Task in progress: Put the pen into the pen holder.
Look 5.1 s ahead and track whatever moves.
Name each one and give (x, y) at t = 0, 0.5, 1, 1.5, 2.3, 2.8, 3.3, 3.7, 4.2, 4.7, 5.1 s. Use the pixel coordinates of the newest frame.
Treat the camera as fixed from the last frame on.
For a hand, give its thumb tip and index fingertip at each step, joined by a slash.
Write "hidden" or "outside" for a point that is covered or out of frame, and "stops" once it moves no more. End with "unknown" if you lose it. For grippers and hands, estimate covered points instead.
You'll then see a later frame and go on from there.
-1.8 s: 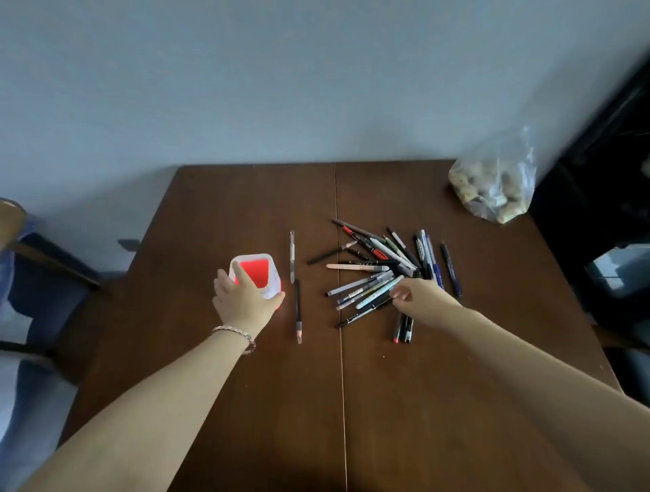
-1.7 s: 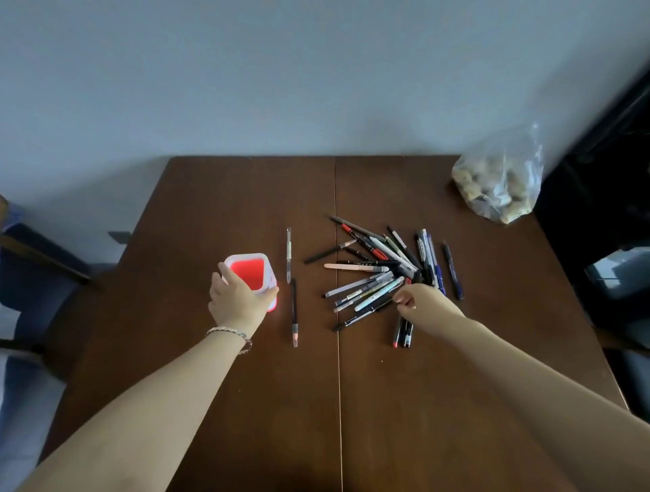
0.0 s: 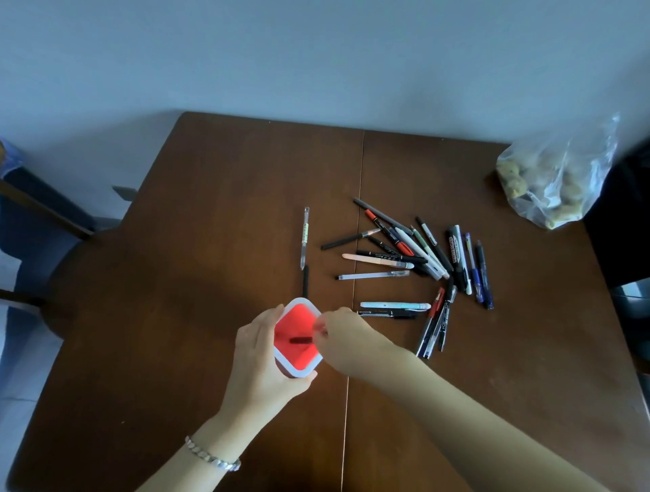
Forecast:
red and white pen holder: hidden hidden (308, 335) (366, 338) (388, 314) (387, 309) (389, 308) (391, 316) stops
bunch of clear gel pens: (303, 340) (315, 337) (326, 335) (369, 345) (393, 312) (393, 307) (396, 305) (400, 308) (400, 308) hidden hidden
pale blue and black pen pair: (392, 309) (376, 308) (381, 291) (373, 328) (391, 297) (393, 293) (395, 291) (399, 293) (399, 293) hidden hidden
black pen with clear pink cap: (306, 283) (306, 283) (306, 283) (306, 283) (305, 298) (300, 226) (304, 236) (348, 247) (365, 271) (384, 295) (363, 304)
clear pen with yellowish label: (305, 237) (305, 237) (305, 237) (305, 237) (305, 237) (305, 237) (307, 243) (352, 270) (439, 296) (405, 302) hidden
right hand: (314, 328)/(315, 337) (399, 318)/(400, 303) (391, 304)/(379, 311) (378, 317)/(374, 301) (373, 348)/(393, 295) (373, 345)/(397, 287) (372, 343)/(396, 286) (402, 287)/(418, 254) (460, 282)/(477, 268) (417, 314)/(420, 288) (438, 317)/(452, 313)

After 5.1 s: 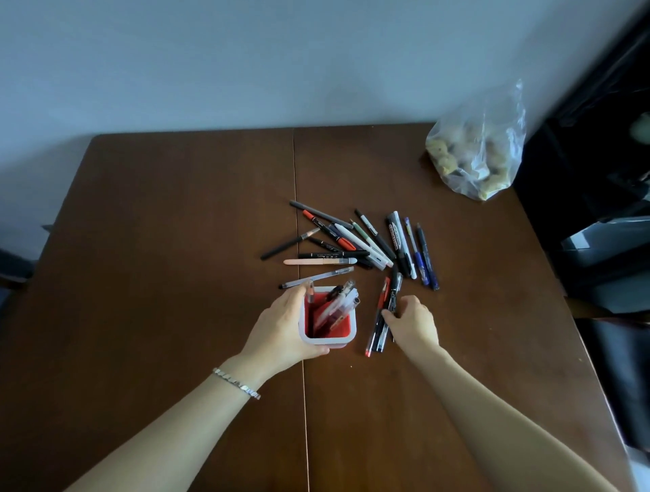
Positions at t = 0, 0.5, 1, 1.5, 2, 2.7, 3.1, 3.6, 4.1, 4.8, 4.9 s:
red and white pen holder: (328, 318) (310, 320) (310, 321) (310, 321) (314, 321) (320, 317) (325, 319) (331, 320) stops
black pen with clear pink cap: (309, 309) (291, 318) (289, 320) (288, 320) (295, 316) (300, 308) (304, 310) (310, 311) hidden hidden hidden
bunch of black gel pens: (394, 301) (406, 305) (352, 296) (316, 315) (323, 314) (329, 309) hidden hidden hidden hidden hidden
peach and lavender pen pair: (319, 269) (319, 269) (319, 269) (319, 269) (319, 269) (314, 278) (285, 305) (272, 278) (310, 301) (315, 322) (319, 326)
left hand: (333, 350)/(315, 284) (321, 350)/(297, 291) (316, 349)/(298, 296) (319, 347)/(296, 291) (295, 350)/(296, 283) (285, 279)/(290, 280) (278, 316)/(278, 297) (268, 295)/(269, 290) (331, 306)/(327, 294) (317, 307)/(310, 259) (313, 304)/(311, 264)
right hand: (386, 308)/(400, 300) (395, 296)/(396, 300) (328, 281)/(321, 298) (332, 300)/(324, 288) (330, 355)/(330, 279) (331, 347)/(330, 288) (332, 351)/(335, 292) (338, 352)/(342, 294) (337, 353)/(345, 292) (336, 353)/(344, 293) (333, 357)/(343, 293)

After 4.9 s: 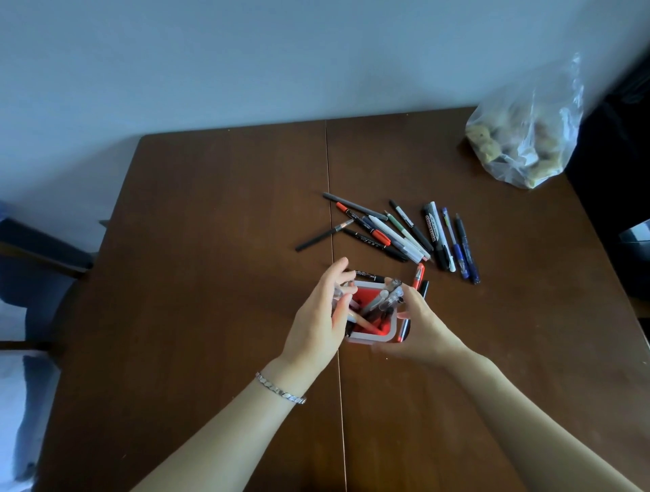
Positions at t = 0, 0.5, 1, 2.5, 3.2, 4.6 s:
red and white pen holder: (371, 314) (388, 307) (401, 295) (408, 299) (399, 297) (410, 299)
peach and lavender pen pair: (355, 317) (368, 311) (384, 299) hidden hidden hidden
pair of thin black markers: (371, 261) (371, 261) (380, 240) hidden (389, 276) hidden
red-black marker and black pen pair: (344, 229) (344, 229) (344, 229) (344, 229) (351, 228) (397, 280)
left hand: (350, 295)/(348, 254) (337, 267)/(342, 249) (359, 256)/(358, 257) (396, 271)/(408, 244) (324, 237)/(328, 229) (400, 283)/(410, 250)
right hand: (370, 348)/(379, 284) (383, 340)/(392, 284) (398, 326)/(406, 269) (395, 327)/(411, 276) (398, 325)/(408, 267) (396, 326)/(408, 272)

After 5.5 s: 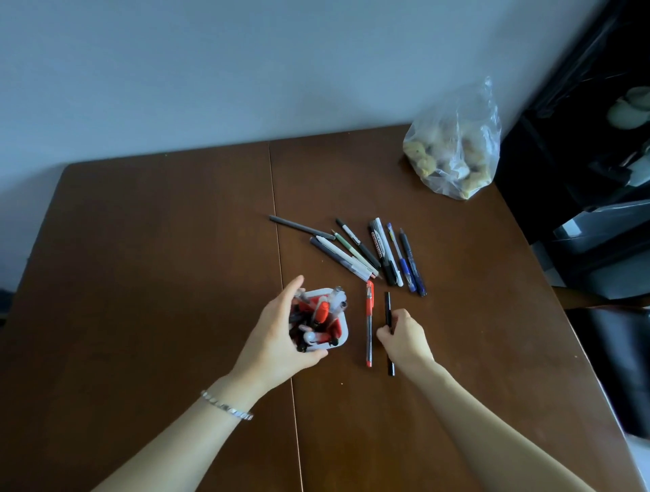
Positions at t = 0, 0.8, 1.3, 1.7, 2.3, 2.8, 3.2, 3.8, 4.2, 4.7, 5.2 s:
red and white pen holder: (321, 320) (306, 329) (290, 335) (283, 335) (291, 319) (294, 319) (298, 317) (291, 325) stops
red-black marker and black pen pair: (322, 312) hidden hidden hidden (283, 312) (280, 313) (279, 317) (276, 323) stops
red pen and black pen pair: (380, 329) (364, 291) (323, 313) (316, 317) (307, 322) hidden hidden hidden hidden hidden hidden
white and gray pen pair: (342, 258) (342, 258) (342, 258) (342, 258) (332, 255) (343, 263) (330, 261) (333, 322) (312, 306) (301, 301) hidden
left hand: (325, 353)/(305, 277) (322, 348)/(317, 277) (308, 363)/(295, 296) (302, 360)/(278, 287) (300, 343)/(278, 281) (316, 338)/(297, 265) (319, 326)/(310, 275) (303, 325)/(298, 297) (294, 340)/(269, 283) (297, 348)/(271, 285) (299, 351)/(275, 283)
right hand: (384, 326)/(390, 316) (356, 292)/(350, 279) (304, 323)/(303, 300) (288, 328)/(286, 290) (341, 275)/(351, 260) (349, 286)/(357, 281) (339, 283)/(345, 281) (347, 329)/(335, 339) (314, 274)/(307, 276) (300, 275)/(290, 266) (283, 301)/(282, 269)

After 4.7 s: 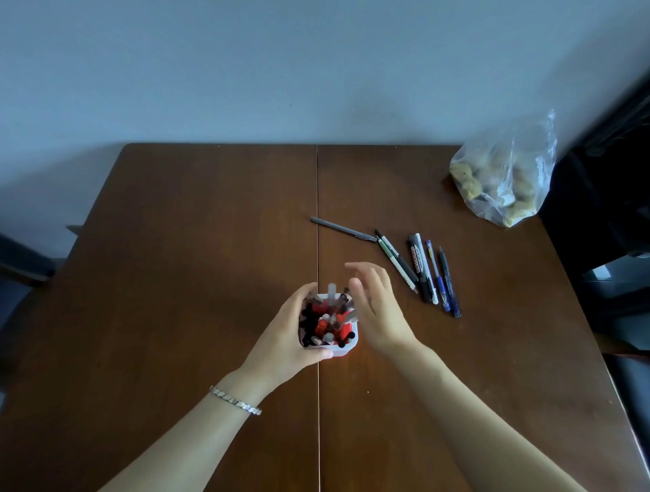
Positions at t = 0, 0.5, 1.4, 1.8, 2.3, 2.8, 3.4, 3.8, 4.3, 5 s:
red and white pen holder: (328, 325) (330, 324) (330, 324) (331, 326) (321, 326) (325, 324) (315, 319) (345, 305) (355, 289) (332, 330)
red-black marker and black pen pair: (322, 326) (324, 326) (327, 324) (327, 323) (322, 325) (318, 326) (328, 316) (335, 308) (347, 290) (324, 331)
green and black pen pair: (397, 261) (397, 261) (406, 302) (381, 333) (359, 328) (339, 324) (355, 316) (365, 311) (375, 294) hidden
black marker and white pen pair: (421, 268) (421, 268) (421, 268) (421, 268) (421, 268) (421, 268) (421, 268) (422, 264) (408, 255) (395, 332)
left hand: (337, 349)/(318, 284) (338, 352)/(321, 283) (336, 352)/(321, 285) (337, 352)/(321, 284) (342, 352)/(321, 285) (339, 353)/(318, 287) (339, 338)/(328, 288) (366, 334)/(332, 265) (372, 313)/(346, 248) (343, 358)/(320, 285)
right hand: (351, 279)/(340, 268) (335, 301)/(332, 270) (420, 328)/(407, 305) (407, 337)/(381, 339) (337, 304)/(332, 285) (345, 319)/(342, 282) (296, 325)/(312, 269) (437, 285)/(434, 273) (417, 290)/(409, 264) (409, 326)/(392, 329)

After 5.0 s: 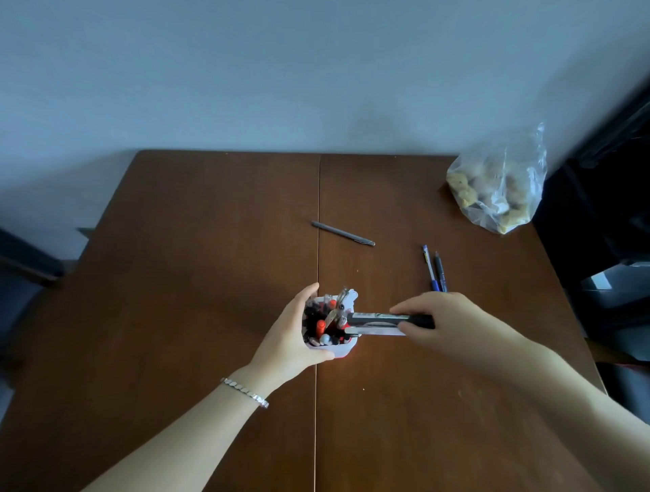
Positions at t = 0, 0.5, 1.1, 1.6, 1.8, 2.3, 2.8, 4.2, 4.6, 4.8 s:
black marker and white pen pair: (386, 324) (346, 321) (343, 322) (341, 322) (342, 321) hidden hidden hidden hidden hidden
pair of blue pens: (435, 270) (435, 270) (435, 270) (435, 273) (432, 273) (399, 298) (363, 312) (350, 306) stops
right hand: (399, 319)/(384, 322) (357, 298)/(352, 297) (307, 310)/(336, 268) (435, 296)/(456, 289) (437, 300)/(446, 290) (423, 311)/(410, 323) (374, 304)/(371, 313) (336, 335)/(358, 294) (359, 291)/(350, 284) (380, 261)/(370, 238)

